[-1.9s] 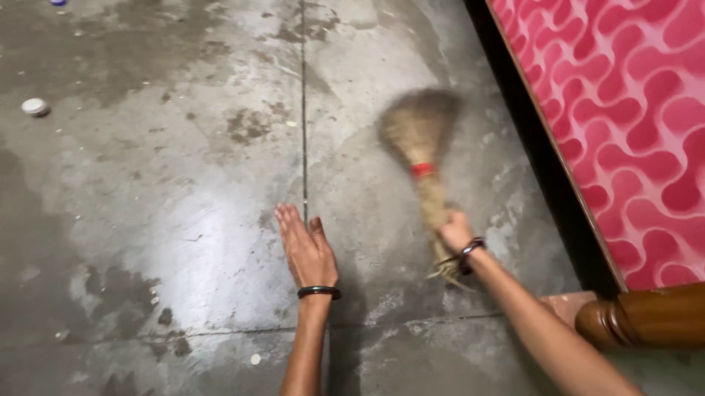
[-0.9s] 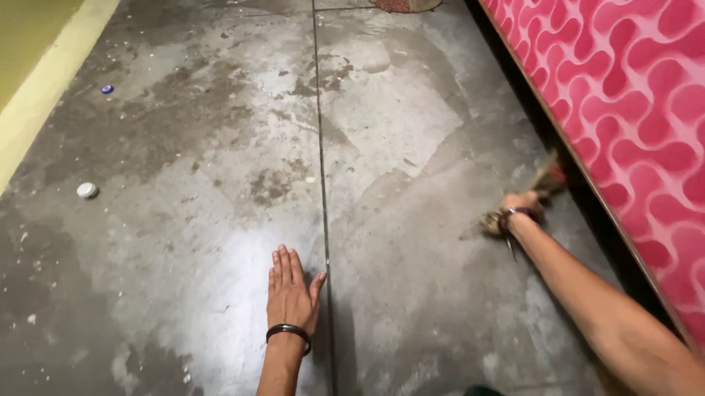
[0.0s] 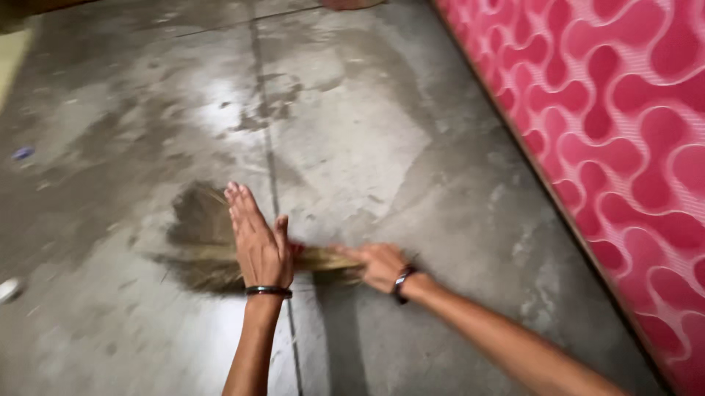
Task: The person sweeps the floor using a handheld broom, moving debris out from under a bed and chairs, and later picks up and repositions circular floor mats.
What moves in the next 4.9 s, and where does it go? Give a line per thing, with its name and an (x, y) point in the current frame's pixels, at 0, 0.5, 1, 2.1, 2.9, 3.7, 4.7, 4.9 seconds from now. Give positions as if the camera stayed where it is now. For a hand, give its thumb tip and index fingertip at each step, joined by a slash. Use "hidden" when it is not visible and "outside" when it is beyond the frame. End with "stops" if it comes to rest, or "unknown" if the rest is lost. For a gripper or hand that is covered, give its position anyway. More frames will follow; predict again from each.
straw hand broom with red band: (295, 255) (549, 220) (231, 246) (274, 125) (482, 101) (218, 101) (254, 27) (354, 22)
left hand: (285, 213)/(241, 185) (337, 211)/(309, 189) (247, 218)/(218, 200) (241, 167)/(213, 165) (316, 95)/(297, 84) (173, 94)/(147, 91) (300, 32)/(283, 17) (331, 30)/(316, 15)
right hand: (363, 269)/(341, 248) (540, 256)/(536, 254) (309, 286)/(306, 271) (304, 161)/(298, 153) (468, 130)/(470, 133) (273, 126)/(271, 110) (311, 84)/(308, 80) (363, 73)/(369, 70)

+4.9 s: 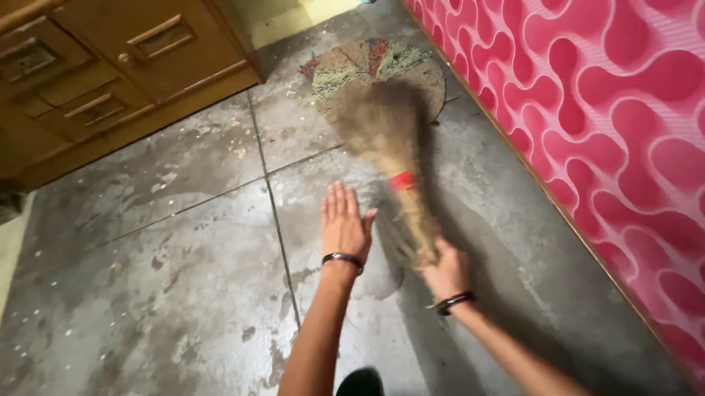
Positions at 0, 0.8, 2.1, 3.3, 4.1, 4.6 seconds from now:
straw hand broom with red band: (401, 178) (495, 177) (485, 116) (362, 29) (377, 89) (307, 132)
round multicolored woven mat: (377, 75) (381, 98) (179, 270) stops
left hand: (374, 209)/(349, 186) (397, 148)/(392, 146) (313, 170)/(305, 156) (320, 158)/(289, 128) (324, 171)/(291, 141) (323, 174)/(298, 151)
right hand: (424, 254)/(431, 241) (491, 232)/(509, 230) (464, 149)/(472, 150) (366, 74)/(367, 73) (415, 117)/(415, 102) (356, 158)/(343, 150)

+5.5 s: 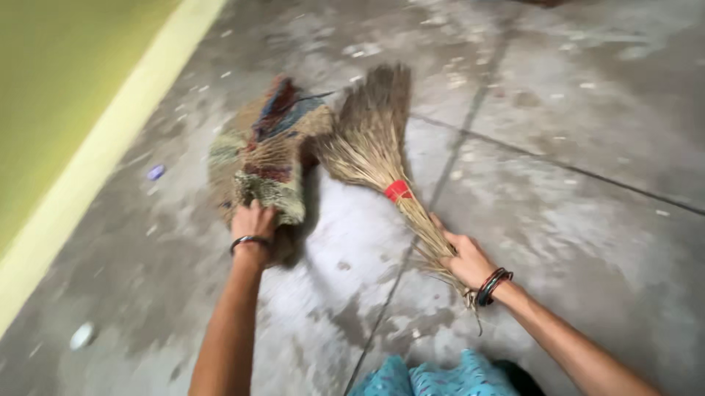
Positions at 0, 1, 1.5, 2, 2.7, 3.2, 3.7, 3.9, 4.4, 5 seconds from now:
straw hand broom with red band: (397, 189) (631, 210) (273, 271) (513, 99) (356, 112) (276, 150) (346, 56) (350, 60) (297, 70) (150, 209)
round multicolored woven mat: (268, 165) (175, 323) stops
left hand: (273, 214)/(273, 211) (403, 179)/(380, 153) (334, 160)/(297, 141) (313, 162)/(284, 150) (278, 184)/(240, 155) (239, 190)/(209, 191) (209, 212)/(181, 213) (222, 202)/(193, 202) (203, 182)/(171, 187) (156, 290)/(100, 319)
right hand: (441, 257)/(429, 230) (625, 307)/(630, 298) (375, 288)/(348, 264) (504, 169)/(510, 166) (418, 167)/(425, 162) (335, 183)/(340, 186) (371, 99)/(387, 84) (354, 87)/(363, 77) (305, 90)/(301, 83) (227, 183)/(221, 182)

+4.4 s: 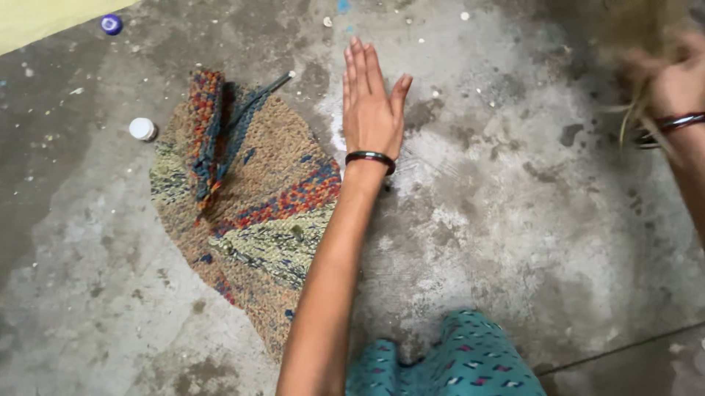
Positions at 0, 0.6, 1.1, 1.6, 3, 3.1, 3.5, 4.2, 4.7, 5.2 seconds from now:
straw hand broom with red band: (644, 31) (308, 35) (519, 57) (274, 78) (465, 221) (407, 225) (117, 253) (128, 239) (136, 229) (127, 246)
round multicolored woven mat: (248, 209) (248, 209) (276, 204) (89, 233) (115, 298) (109, 300) (9, 372) (116, 209) (406, 83) (417, 59)
left hand: (408, 75)/(364, 40) (257, 150)/(182, 133) (258, 204)/(222, 210) outside (40, 321)/(25, 309) (14, 332)/outside outside unknown
right hand: (616, 65)/(621, 52) (414, 88)/(405, 77) (516, 159)/(520, 158) (389, 154)/(377, 127) (547, 317)/(539, 271) (494, 312)/(475, 270) (213, 295)/(201, 203) (272, 224)/(243, 191) (469, 18)/outside (358, 149)/(363, 102)

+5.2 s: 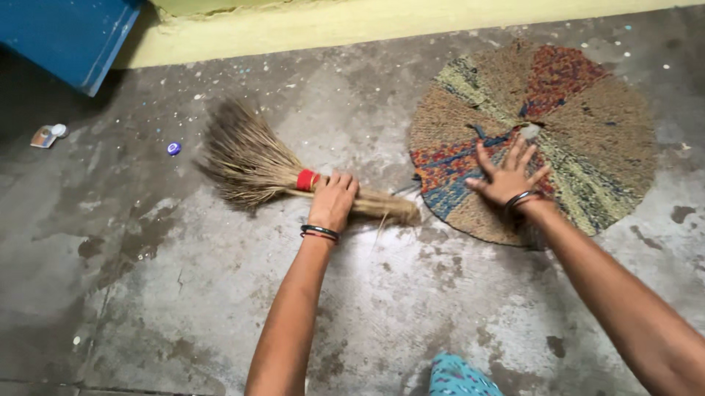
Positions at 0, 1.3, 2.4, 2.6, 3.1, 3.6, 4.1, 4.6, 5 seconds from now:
straw hand broom with red band: (305, 181) (212, 177) (240, 70) (148, 95) (171, 173) (261, 186) outside (105, 243) outside
left hand: (345, 200)/(353, 184) (178, 251)/(160, 248) (195, 205)/(175, 204) (176, 218)/(153, 217) (107, 388)/(127, 377) outside outside outside outside
right hand: (466, 181)/(480, 147) (292, 228)/(305, 240) (269, 132)/(270, 134) (236, 130)/(244, 135) (286, 181)/(301, 188) (326, 159)/(344, 163) (276, 358)/(292, 354) (196, 232)/(208, 239) outside

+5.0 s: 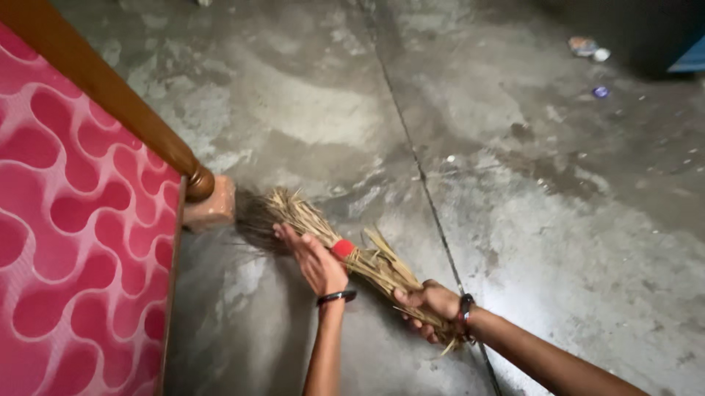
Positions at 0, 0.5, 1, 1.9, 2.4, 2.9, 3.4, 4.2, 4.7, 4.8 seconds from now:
straw hand broom with red band: (344, 250) (565, 115) (400, 146) (607, 183) (606, 131) outside outside (606, 81) (458, 50) (419, 83)
left hand: (307, 236)/(283, 224) (313, 196)/(309, 201) (423, 104)/(393, 101) (611, 68)/(575, 53) (672, 68)/(648, 47) (663, 94)/(651, 68) (616, 103)/(603, 84) (560, 54)/(543, 50) (439, 23)/(414, 25) (403, 32)/(378, 42)
right hand: (408, 283)/(416, 305) (535, 164)/(535, 182) (422, 174)/(430, 185) (669, 217)/(672, 222) (648, 193)/(653, 196) outside (700, 175)/(690, 187) (565, 131)/(556, 154) (467, 106)/(464, 121) (444, 117)/(444, 136)

